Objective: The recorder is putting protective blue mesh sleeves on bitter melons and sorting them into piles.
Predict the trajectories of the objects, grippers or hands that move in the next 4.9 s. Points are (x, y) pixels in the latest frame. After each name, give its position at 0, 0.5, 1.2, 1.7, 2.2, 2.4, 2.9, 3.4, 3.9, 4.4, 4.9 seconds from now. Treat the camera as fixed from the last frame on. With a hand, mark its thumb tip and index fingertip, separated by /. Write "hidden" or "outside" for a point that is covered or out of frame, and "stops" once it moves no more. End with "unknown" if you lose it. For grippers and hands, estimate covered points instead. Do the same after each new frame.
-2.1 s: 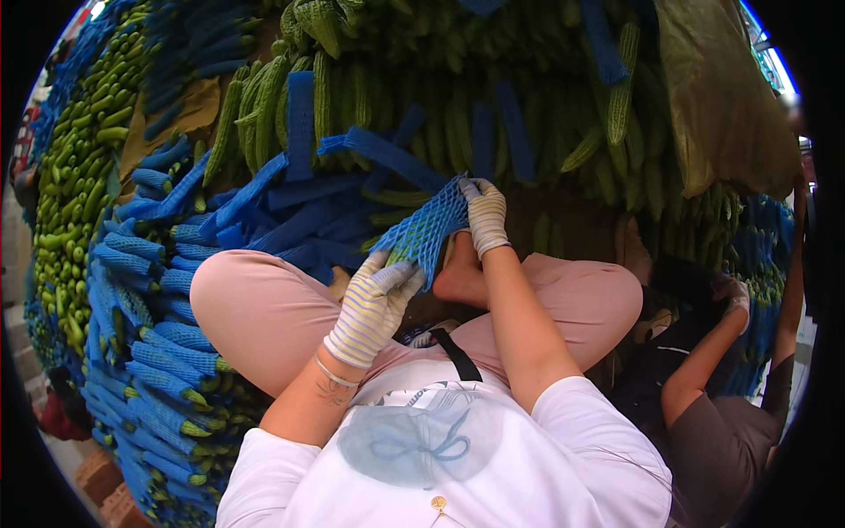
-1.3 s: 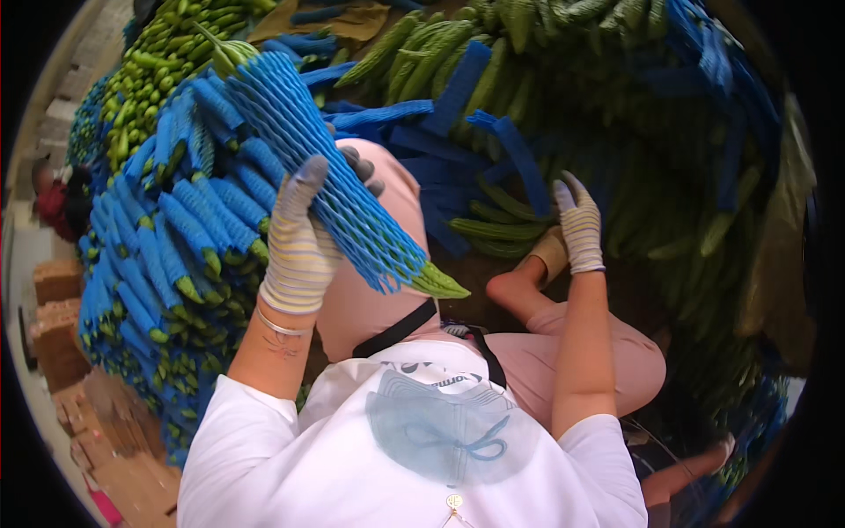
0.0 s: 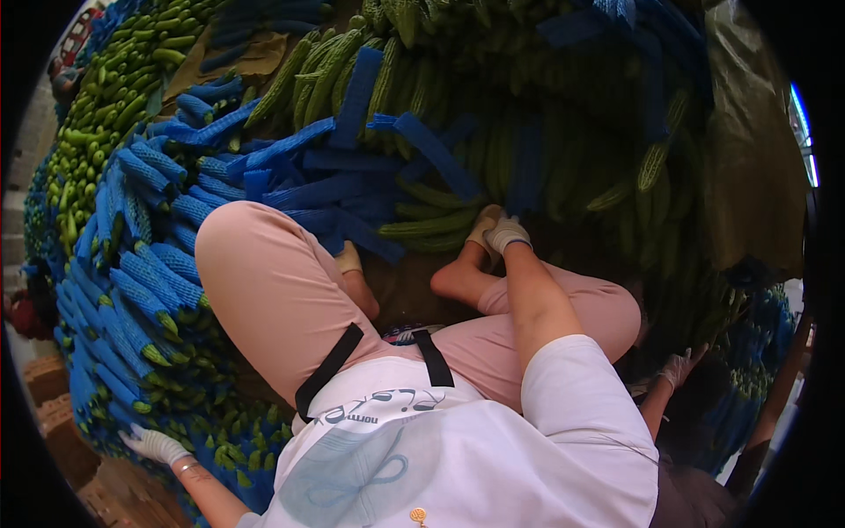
blue mesh sleeve: (527, 165) (527, 165) (527, 165) (527, 165) (544, 135) (530, 112) (593, 167) (550, 180) (500, 191) (464, 203) (542, 187)
left hand: (130, 429)/(122, 432) (428, 205)/(449, 177) (441, 203)/(454, 180) (450, 214)/(463, 186) (435, 212)/(446, 186) (451, 203)/(456, 174) (477, 198)/(481, 210) (451, 212)/(453, 217) (442, 226)/(442, 225) (434, 218)/(432, 220) (439, 233)/(448, 221)
right hand: (485, 234)/(502, 213) (501, 233)/(513, 215) (499, 195)/(510, 187) (481, 200)/(497, 184) (484, 193)/(499, 190) (467, 192)/(466, 179) (483, 203)/(487, 182) (446, 216)/(460, 184) (446, 225)/(451, 196) (451, 221)/(449, 214) (447, 230)/(447, 225)

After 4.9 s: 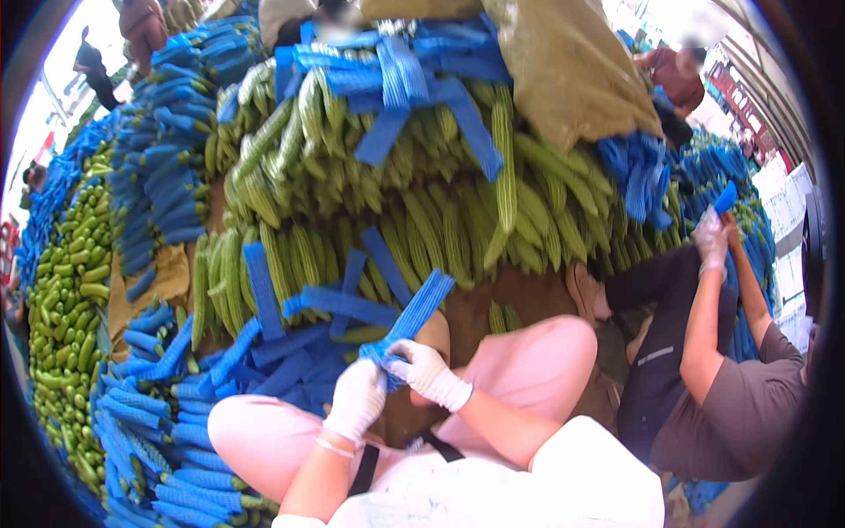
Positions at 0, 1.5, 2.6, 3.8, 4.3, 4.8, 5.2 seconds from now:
blue mesh sleeve: (412, 317) (362, 387) (370, 390) (165, 450) (195, 461) (195, 435) (195, 435)
green bitter melon: (504, 165) (504, 165) (382, 320) (175, 458) (199, 463) (195, 435) (195, 435)
blue mesh sleeve: (346, 305) (346, 305) (346, 305) (346, 305) (346, 305) (337, 338) (354, 351)
left hand: (379, 369)/(381, 357) (400, 336)/(374, 306) (368, 375)/(375, 355) (164, 449)/(173, 432) (195, 459)/(177, 453) (266, 350)/(259, 327) (341, 359)/(347, 353)
right hand: (384, 364)/(382, 358) (528, 203)/(510, 217) (396, 318)/(394, 320) (365, 351)/(350, 325) (386, 334)/(380, 314) (364, 339)/(364, 337) (371, 368)/(365, 339)

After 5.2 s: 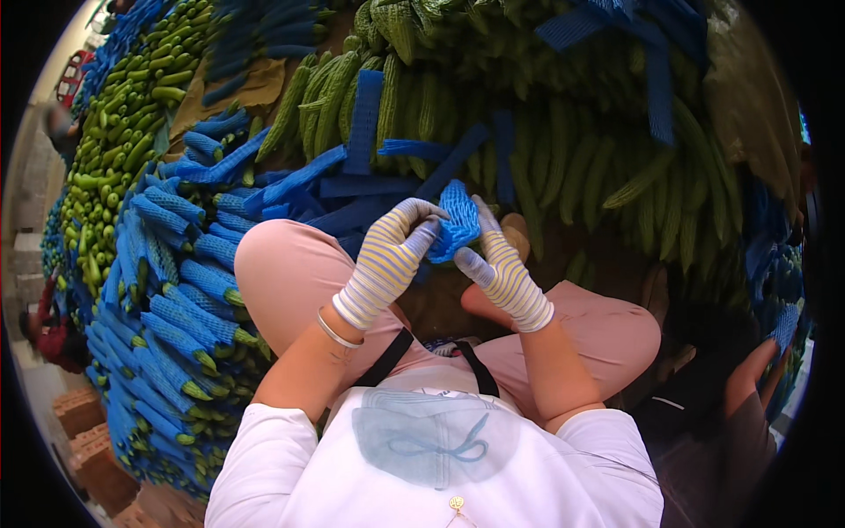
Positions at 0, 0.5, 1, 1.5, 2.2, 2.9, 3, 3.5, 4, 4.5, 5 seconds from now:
blue mesh sleeve: (454, 222) (410, 218) (443, 233) (461, 241) (421, 244) (424, 292) (429, 296) (412, 269) (463, 247) (479, 234) (166, 233)
green bitter melon: (527, 205) (527, 205) (527, 205) (527, 205) (527, 205) (515, 191) (515, 190) (493, 179) (461, 251) (472, 240) (168, 242)
left hand: (437, 223)/(447, 220) (434, 245)/(443, 242) (472, 286)/(482, 265) (437, 242)/(447, 230) (467, 220)/(470, 192) (473, 283)/(461, 228) (479, 288)/(468, 236) (465, 248)/(450, 201) (440, 282)/(451, 256) (432, 273)/(423, 237) (172, 231)/(161, 230)
right hand: (457, 249)/(465, 215) (450, 265)/(451, 228) (464, 244)/(460, 237) (457, 264)/(457, 256) (413, 336)/(405, 334) (518, 242)/(529, 238) (510, 237)/(513, 232) (465, 236)/(450, 228) (503, 195)/(502, 199) (482, 246)/(472, 230) (513, 220)/(487, 207)

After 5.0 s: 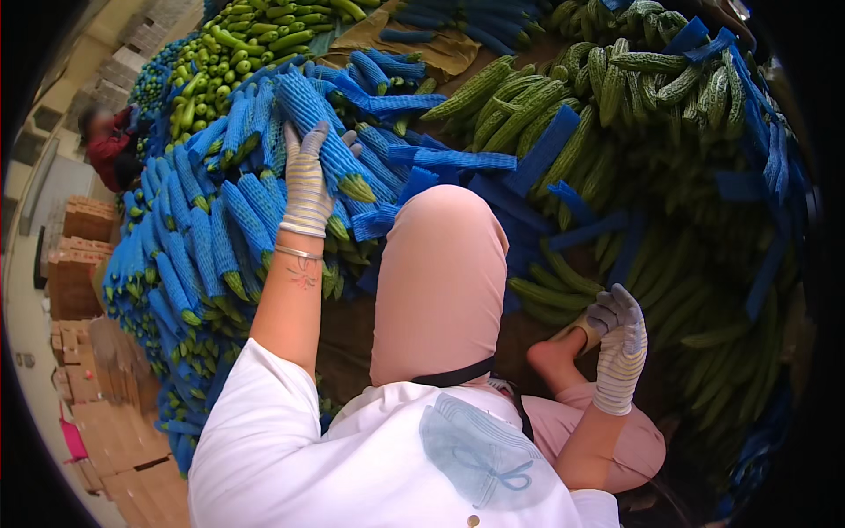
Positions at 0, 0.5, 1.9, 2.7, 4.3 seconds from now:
blue mesh sleeve: (314, 125) (322, 172) (403, 174) (403, 174) hidden
green bitter melon: (321, 135) (326, 177) (403, 174) (403, 174) hidden
blue mesh sleeve: hidden (492, 275) (567, 274) (562, 274) (542, 294)
left hand: (328, 127)/(308, 119) (337, 178)/(323, 159) (569, 304)/(584, 279) (563, 296)/(578, 281) (566, 295)/(586, 277)
right hand: (637, 313)/(617, 289) (511, 314)/(515, 300) (593, 263)/(584, 254) (590, 285)/(578, 266) (523, 347)/(518, 334)

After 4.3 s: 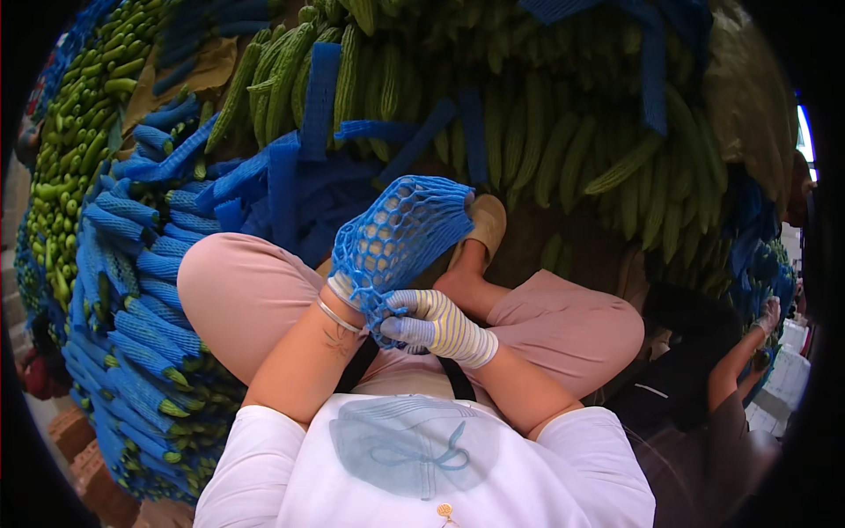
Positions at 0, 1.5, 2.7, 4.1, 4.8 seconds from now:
blue mesh sleeve: (400, 244) (381, 273) (415, 218) hidden hidden
green bitter melon: hidden (475, 133) (413, 230) hidden hidden
blue mesh sleeve: (419, 139) (419, 139) (419, 139) (419, 139) (411, 223)
left hand: (422, 231)/(434, 199) (449, 227)/(423, 164) (407, 280)/(411, 236) (159, 207)/(156, 169) (403, 223)/(403, 197)
right hand: (386, 331)/(374, 321) (434, 206)/(422, 189) (471, 205)/(458, 197) (395, 236)/(407, 206) (410, 238)/(400, 213)

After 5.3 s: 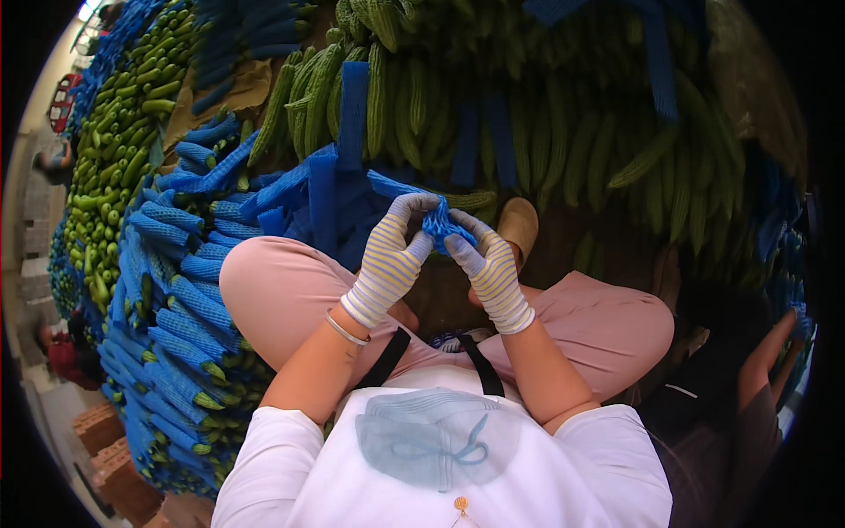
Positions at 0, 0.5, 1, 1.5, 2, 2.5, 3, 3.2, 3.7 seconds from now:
blue mesh sleeve: (425, 211) (422, 214) (482, 215) (441, 219) (387, 252) (396, 260) (407, 249) stops
green bitter melon: hidden hidden hidden hidden (479, 140) (513, 133) (471, 130) stops
green bitter melon: hidden hidden hidden hidden hidden hidden (512, 147) (499, 151) (459, 108)
left hand: (429, 235)/(435, 203) (487, 276)/(500, 252) (432, 211)/(443, 198) (446, 224)/(458, 206) (415, 193)/(429, 175) (418, 201)/(428, 186) (438, 212)/(443, 194) (440, 213)/(444, 197) (446, 219)/(452, 202)
right hand: (452, 237)/(449, 215) (464, 227)/(457, 222) (451, 263)/(450, 254) (432, 296)/(426, 284) (394, 335)/(385, 327) (499, 167)/(514, 158) (500, 182)/(519, 178) (493, 181)/(511, 171) (451, 146)/(463, 132)

